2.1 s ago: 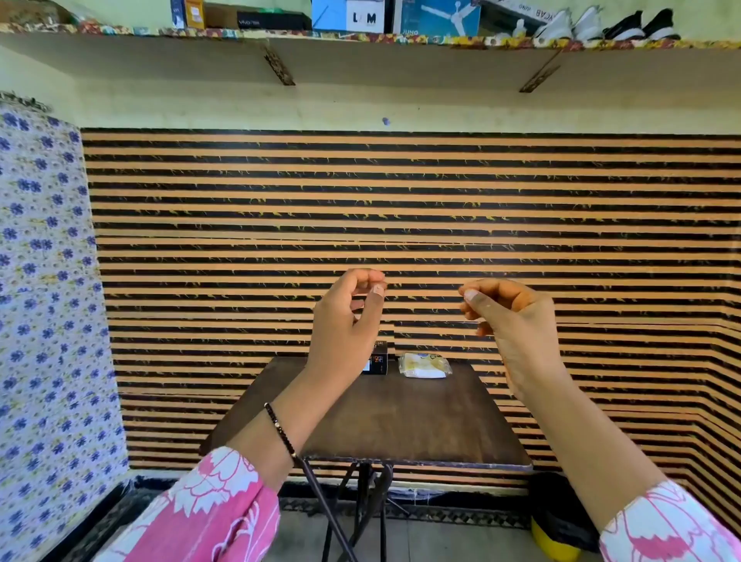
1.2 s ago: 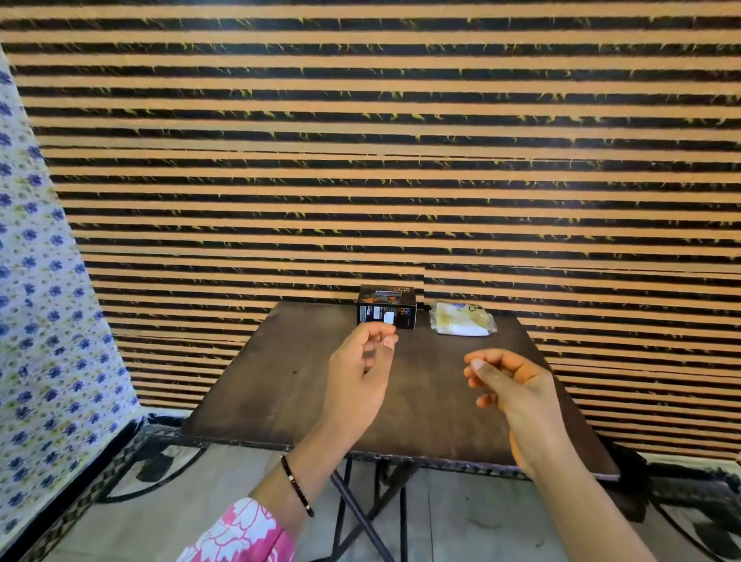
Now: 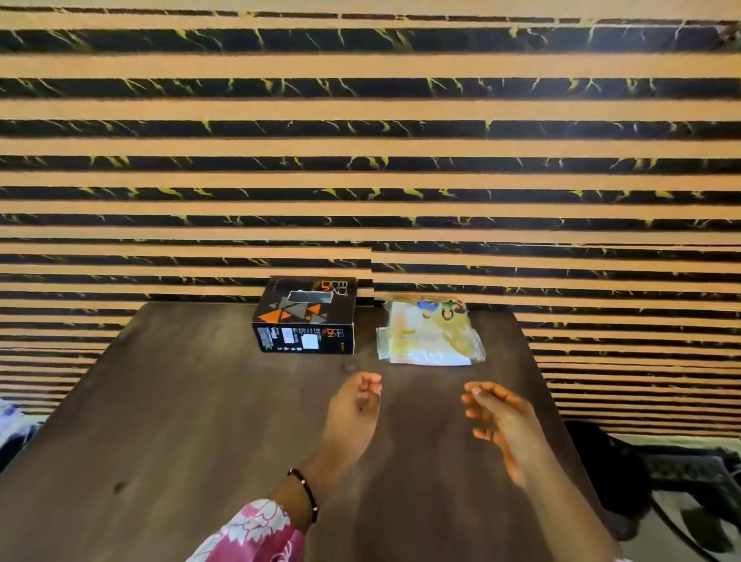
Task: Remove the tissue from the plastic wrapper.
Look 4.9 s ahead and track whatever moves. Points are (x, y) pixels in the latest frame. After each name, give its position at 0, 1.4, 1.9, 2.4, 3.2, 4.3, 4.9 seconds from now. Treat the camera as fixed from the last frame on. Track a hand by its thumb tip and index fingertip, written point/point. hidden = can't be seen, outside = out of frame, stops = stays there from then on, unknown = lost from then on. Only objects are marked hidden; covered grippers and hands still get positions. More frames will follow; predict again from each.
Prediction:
clear and yellow printed plastic wrapper: (430, 333) (412, 417) (395, 479) (393, 467) (393, 468) (385, 430) (388, 451)
stack of white tissues with orange border: (430, 337) (412, 422) (392, 486) (391, 484) (387, 484) (380, 443) (382, 449)
left hand: (373, 389)/(380, 380) (359, 449)/(358, 437) (328, 513)/(325, 509) (378, 506)/(379, 444) (382, 513)/(379, 445) (370, 474)/(371, 413) (373, 537)/(380, 495)
right hand: (470, 392)/(463, 389) (457, 477)/(463, 452) (464, 554)/(471, 526) (408, 490)/(421, 463) (401, 476)/(401, 481) (392, 476)/(385, 489) outside

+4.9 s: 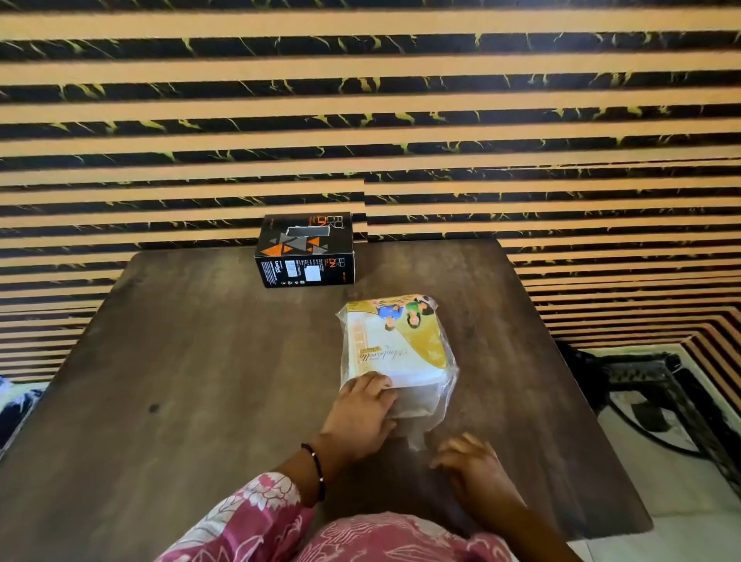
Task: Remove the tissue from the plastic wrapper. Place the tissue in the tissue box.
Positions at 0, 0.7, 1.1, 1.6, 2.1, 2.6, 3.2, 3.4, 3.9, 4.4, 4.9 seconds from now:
clear and yellow printed plastic wrapper: (398, 353) (400, 345) (399, 344) (399, 350) (414, 387) (384, 384) (369, 392) (368, 394) (359, 392) (356, 390) (362, 397)
stack of white tissues with orange border: (396, 345) (396, 345) (399, 345) (404, 365) (408, 384) (429, 393) (433, 394) (459, 387) (491, 380) stops
left hand: (394, 417)/(396, 387) (418, 371)/(418, 370) (429, 374)/(429, 373) (445, 373)/(437, 384) (348, 357)/(350, 370) (319, 383)/(321, 391) (354, 406)/(355, 369) (351, 406)/(341, 374) (354, 418)/(339, 403) (369, 434)/(361, 396) (374, 417)/(359, 396)
right hand: (446, 473)/(432, 477) (408, 404)/(402, 391) (417, 391)/(410, 386) unknown

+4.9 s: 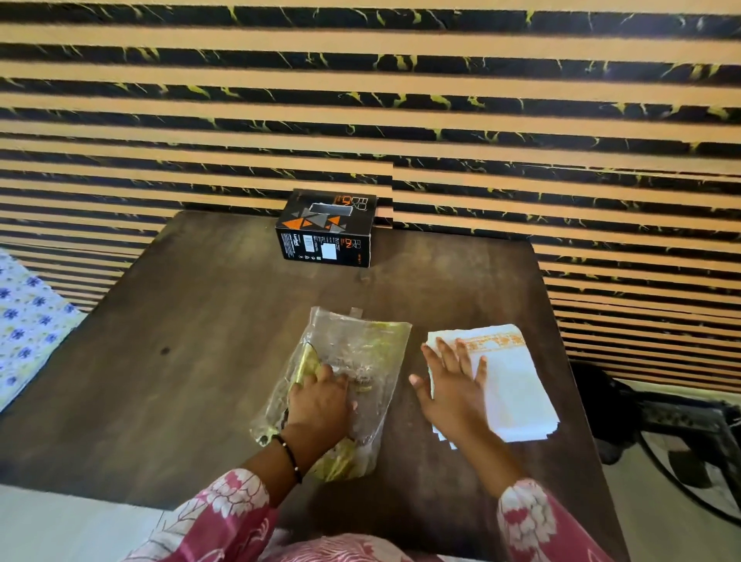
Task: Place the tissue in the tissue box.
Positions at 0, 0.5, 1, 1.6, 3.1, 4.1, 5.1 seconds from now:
clear and yellow printed plastic wrapper: (345, 377) (316, 388) (190, 376) (127, 371) stops
black and orange cardboard tissue box: (328, 227) (328, 227) (328, 227) (328, 227) (316, 274) (304, 338) (291, 353)
left hand: (356, 398)/(347, 376) (274, 412)/(267, 390) (120, 388)/(128, 364) (163, 358)/(165, 323) (274, 307)/(259, 275) (254, 343)/(247, 321) (340, 358)/(333, 315)
right hand: (414, 372)/(423, 343) (301, 428)/(324, 393) (156, 388)/(184, 350) (156, 351)/(189, 347) (343, 308)/(360, 287) (351, 386)/(358, 359) (362, 322)/(362, 312)

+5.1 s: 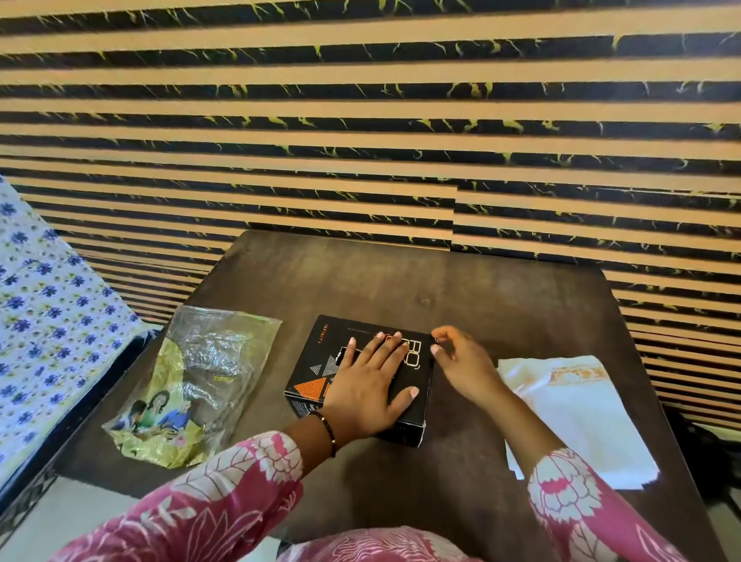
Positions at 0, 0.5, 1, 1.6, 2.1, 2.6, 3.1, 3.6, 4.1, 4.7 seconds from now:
left hand: (415, 383)/(404, 337) (414, 384)/(405, 339) (402, 377)/(395, 334) (413, 391)/(396, 335) (413, 421)/(402, 343) (414, 425)/(406, 346) (416, 419)/(407, 344) (423, 424)/(411, 348) (478, 368)/(478, 328) (544, 391)/(514, 368)
right hand: (433, 346)/(431, 335) (444, 400)/(455, 371) (449, 410)/(464, 379) (447, 437)/(429, 436) (423, 413)/(408, 411) (416, 335)/(411, 330) (448, 344)/(436, 336) (528, 407)/(534, 384) (500, 404)/(514, 369) (556, 416)/(549, 395)

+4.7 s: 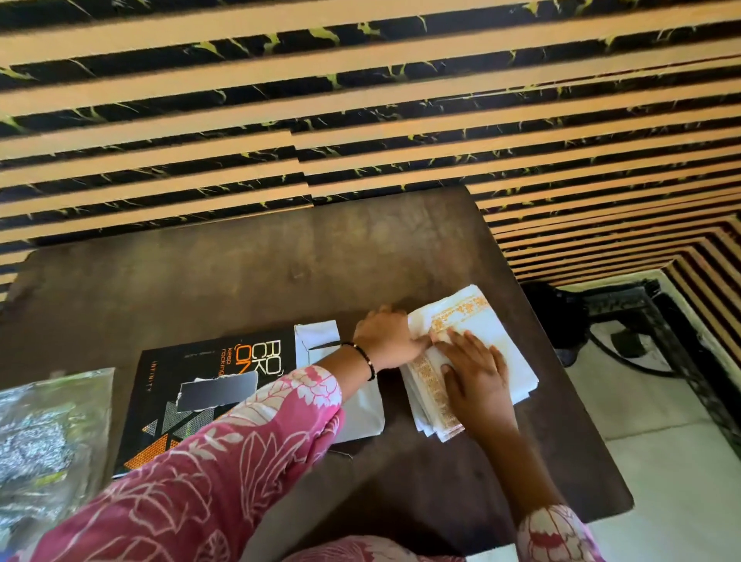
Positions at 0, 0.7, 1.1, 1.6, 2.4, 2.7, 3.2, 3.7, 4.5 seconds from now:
stack of white tissues with orange border: (469, 357) (468, 372) (464, 361) (401, 369) (380, 419) (376, 419) (386, 418) (389, 426) (399, 425)
left hand: (434, 340)/(404, 322) (447, 353)/(439, 341) (436, 347)/(436, 324) (322, 336)/(356, 321) (345, 355)/(353, 331) (341, 350)/(344, 321) (351, 397)/(357, 356) (340, 407)/(341, 362) (334, 420)/(350, 368)
right hand: (447, 365)/(440, 341) (471, 376)/(488, 345) (476, 370)/(475, 367) (445, 367)/(440, 331) (439, 375)/(434, 303) (424, 378)/(425, 311) (436, 348)/(430, 317) (449, 384)/(440, 316) (451, 377)/(416, 320)

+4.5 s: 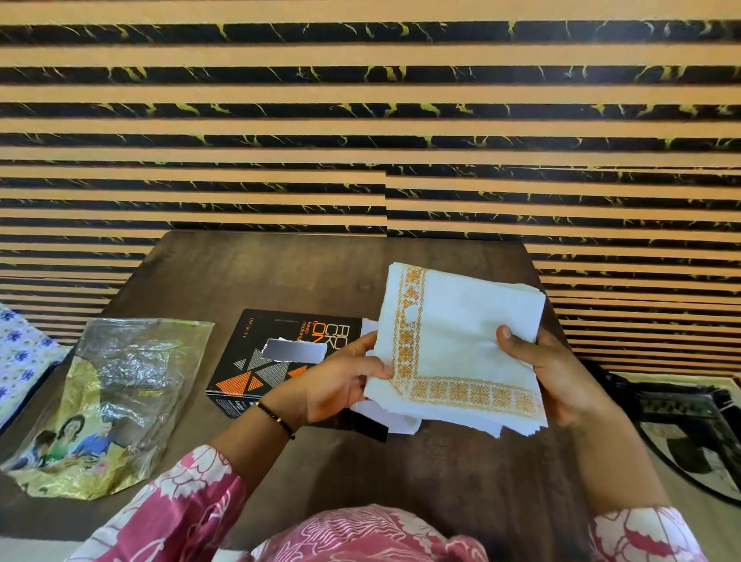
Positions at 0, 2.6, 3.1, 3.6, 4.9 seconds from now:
stack of white tissues with orange border: (460, 348) (427, 372) (422, 365) (419, 360) (415, 373)
left hand: (393, 375)/(409, 343) (383, 388)/(386, 385) (351, 370)/(343, 333) (349, 375)/(342, 338) (383, 391)/(379, 379)

